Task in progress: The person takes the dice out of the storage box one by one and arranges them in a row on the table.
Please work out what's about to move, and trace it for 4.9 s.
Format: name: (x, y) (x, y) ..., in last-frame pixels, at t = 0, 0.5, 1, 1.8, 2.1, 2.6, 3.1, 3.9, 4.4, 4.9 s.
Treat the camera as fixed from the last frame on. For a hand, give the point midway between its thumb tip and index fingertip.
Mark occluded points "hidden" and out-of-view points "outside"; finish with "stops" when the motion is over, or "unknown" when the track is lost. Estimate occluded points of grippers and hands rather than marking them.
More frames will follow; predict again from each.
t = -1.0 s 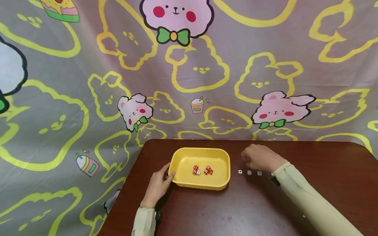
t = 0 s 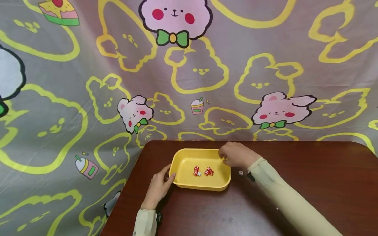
right hand: (223, 161) (213, 161) (205, 162) (201, 166) (199, 168) (200, 171) stops

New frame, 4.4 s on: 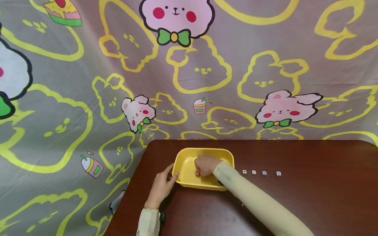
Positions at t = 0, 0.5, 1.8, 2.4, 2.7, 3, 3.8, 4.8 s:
right hand: (204, 172) (204, 170) (210, 165) (216, 164) (220, 164) (223, 164) (237, 162) (255, 166)

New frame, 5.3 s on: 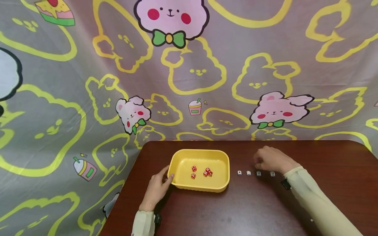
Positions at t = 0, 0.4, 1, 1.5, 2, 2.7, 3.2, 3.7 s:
right hand: (257, 167) (264, 169) (275, 170) (281, 173) stops

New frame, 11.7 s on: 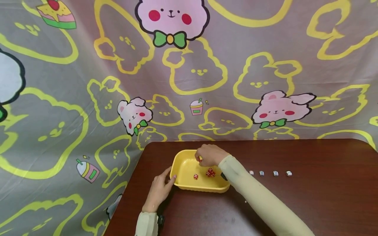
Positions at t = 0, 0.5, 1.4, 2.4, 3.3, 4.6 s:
red die: (200, 158) (210, 156) (222, 158) (239, 164) (243, 177) (243, 178)
right hand: (199, 164) (207, 161) (220, 162) (237, 169) (243, 182) (244, 183)

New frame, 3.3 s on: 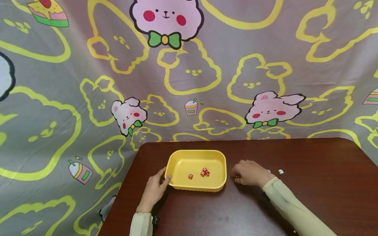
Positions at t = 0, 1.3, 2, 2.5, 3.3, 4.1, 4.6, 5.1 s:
right hand: (237, 180) (238, 181) (236, 178) (234, 172) (225, 166) (213, 164) (206, 163) (197, 164)

